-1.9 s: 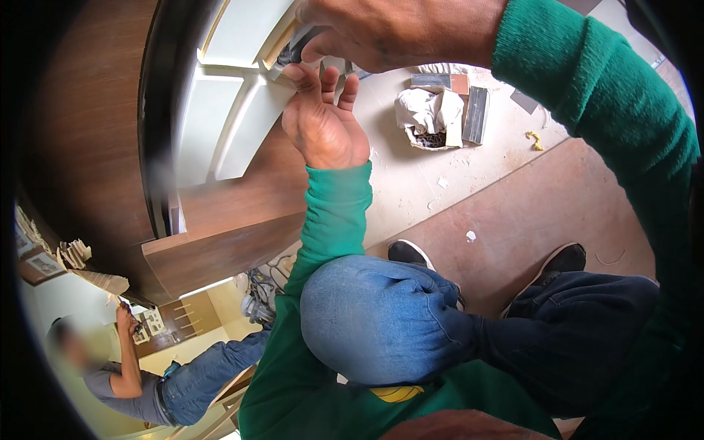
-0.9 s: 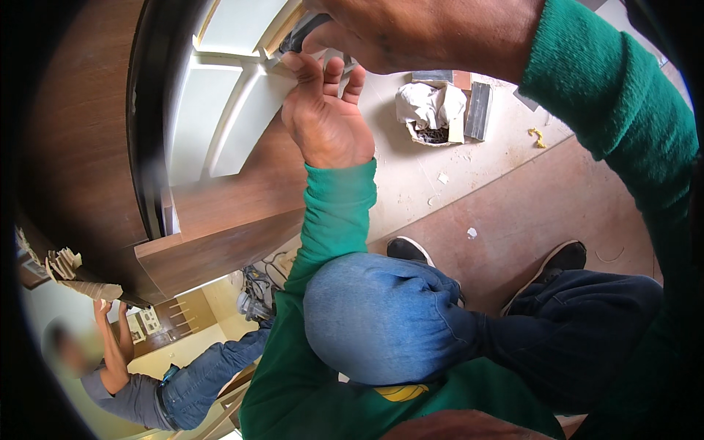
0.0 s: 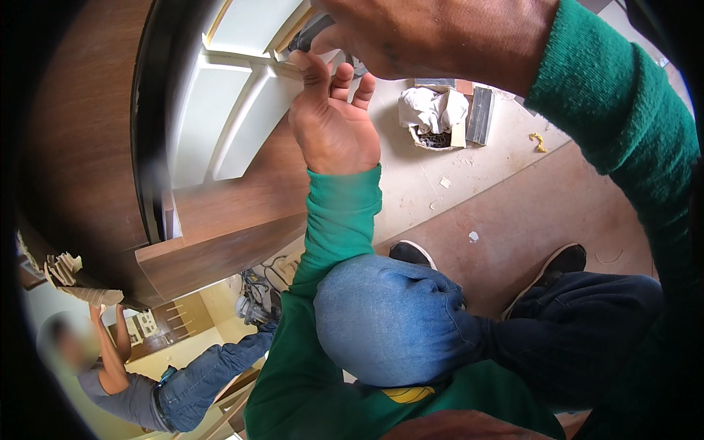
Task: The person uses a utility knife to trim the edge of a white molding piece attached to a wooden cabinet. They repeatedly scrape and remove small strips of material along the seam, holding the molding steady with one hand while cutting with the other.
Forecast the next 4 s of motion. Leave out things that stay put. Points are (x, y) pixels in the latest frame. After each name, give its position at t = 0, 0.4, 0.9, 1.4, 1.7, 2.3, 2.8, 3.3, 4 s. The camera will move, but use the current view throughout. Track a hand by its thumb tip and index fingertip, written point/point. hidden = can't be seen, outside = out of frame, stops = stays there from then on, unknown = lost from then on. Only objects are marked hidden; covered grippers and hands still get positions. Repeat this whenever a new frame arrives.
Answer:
gray and black utility knife: (311, 30) (317, 26) (322, 15) (457, 28) (487, 54) (488, 92) (482, 82) (454, 73) (412, 26)
left hand: (293, 57)/(318, 44) (296, 55)/(308, 46) (332, 65)/(339, 78) (283, 82)/(253, 74) (298, 66)/(260, 66) (258, 69)/(262, 68) (304, 117)/(302, 110) (297, 87)/(275, 72) (291, 89)/(276, 80)
right hand: (346, 14)/outside (333, 2)/outside (350, 5)/outside (422, 58)/(448, 35) (478, 82)/(485, 53) (493, 105)/(496, 77) (482, 94)/(489, 75) (459, 88)/(459, 55) (429, 52)/(418, 11)

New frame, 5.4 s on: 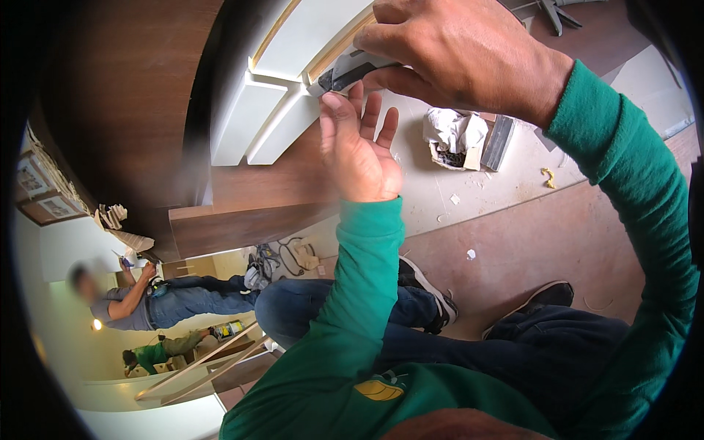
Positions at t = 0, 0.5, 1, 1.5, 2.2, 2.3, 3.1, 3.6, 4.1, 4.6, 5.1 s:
left hand: (326, 93)/(338, 86) (322, 92)/(336, 86) (323, 91)/(336, 84) (322, 89)/(340, 83) (324, 90)/(344, 86) (324, 90)/(344, 85) (321, 84)/(343, 79) (322, 82)/(345, 78) (321, 82)/(345, 76) (324, 80)/(342, 69) (322, 81)/(343, 67)
right hand: (381, 73)/(396, 48) (383, 68)/(397, 51) (391, 72)/(408, 58) (380, 69)/(405, 53) (377, 81)/(393, 52) (378, 81)/(393, 52) (374, 74)/(399, 49) (378, 80)/(383, 50) stops

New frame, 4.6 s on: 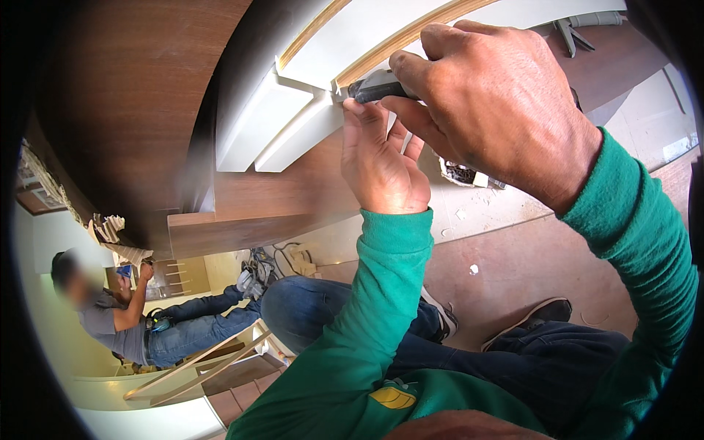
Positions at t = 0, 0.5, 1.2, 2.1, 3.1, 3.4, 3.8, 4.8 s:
left hand: (352, 91)/(365, 80) (350, 92)/(366, 77) (351, 100)/(370, 94) (352, 92)/(357, 86) (358, 94)/(362, 92) (355, 93)/(358, 86) (351, 90)/(358, 85) (358, 84)/(365, 88)
right hand: (417, 101)/(423, 66) (419, 104)/(420, 65) (417, 103)/(408, 62) (420, 109)/(423, 73) (420, 107)/(422, 71) (407, 105)/(420, 75) (400, 105)/(427, 85) (443, 102)/(490, 95)

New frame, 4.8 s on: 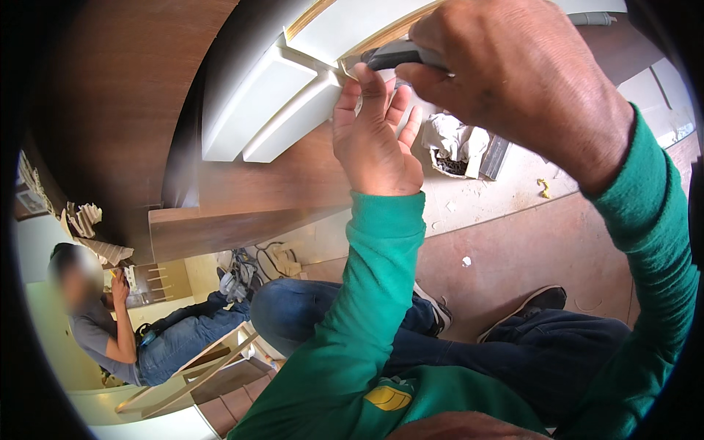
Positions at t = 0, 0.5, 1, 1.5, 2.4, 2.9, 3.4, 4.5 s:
gray and black utility knife: (407, 56) (497, 108) (505, 140) (510, 141) (432, 80) (412, 76) (408, 69) (402, 65)
left hand: (360, 64)/(360, 74) (359, 113)/(359, 109) (413, 114)/(406, 114) (333, 84)/(309, 68) (346, 97)/(344, 93) (357, 91)/(351, 85) (354, 90)/(349, 88) (347, 87)/(350, 88)
right hand: (450, 83)/(497, 78) (504, 126)/(508, 87) (515, 151)/(519, 121) (518, 151)/(524, 124) (444, 109)/(470, 76) (431, 92)/(456, 76) (422, 83)/(451, 70) (421, 78)/(440, 55)

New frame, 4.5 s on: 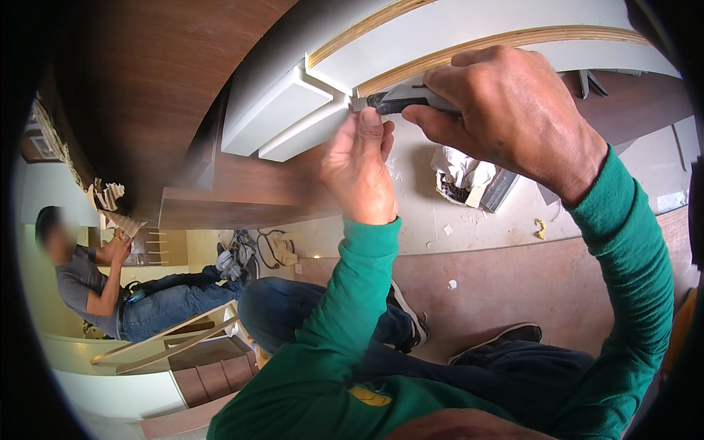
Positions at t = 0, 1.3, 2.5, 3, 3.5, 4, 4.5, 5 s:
gray and black utility knife: (418, 99) (417, 103) (416, 103) (416, 104) (415, 108) (409, 107) (406, 102) (487, 121)
left hand: (365, 109)/(368, 108) (370, 111)/(368, 107) (370, 106)/(371, 106) (369, 105)/(371, 107) (369, 107)/(373, 108) (368, 104)/(371, 106) (368, 100)/(373, 104) (375, 109)/(353, 100)
right hand: (433, 115)/(455, 95) (436, 119)/(451, 94) (429, 123)/(455, 100) (427, 122)/(452, 96) (419, 129)/(453, 112) (414, 130)/(453, 116) (405, 124)/(446, 110) (486, 139)/(526, 151)

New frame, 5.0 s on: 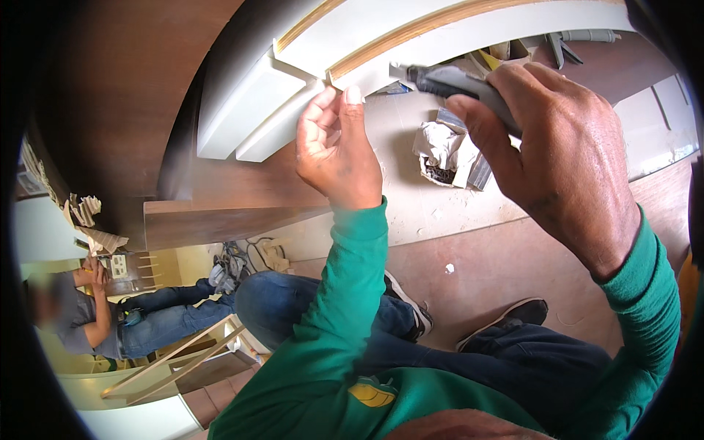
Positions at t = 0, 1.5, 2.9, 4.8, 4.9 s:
gray and black utility knife: (468, 88) (479, 154) (412, 25) (351, 40) (343, 41)
left hand: (350, 95)/(327, 88) (417, 137)/(418, 144) (344, 84)/(327, 65) (303, 66)/(289, 64) (298, 69)/(284, 69)
right hand: (469, 106)/(511, 115) (489, 174)/(499, 144) (409, 50)/outside (398, 53)/(416, 15) (389, 52)/(410, 11)

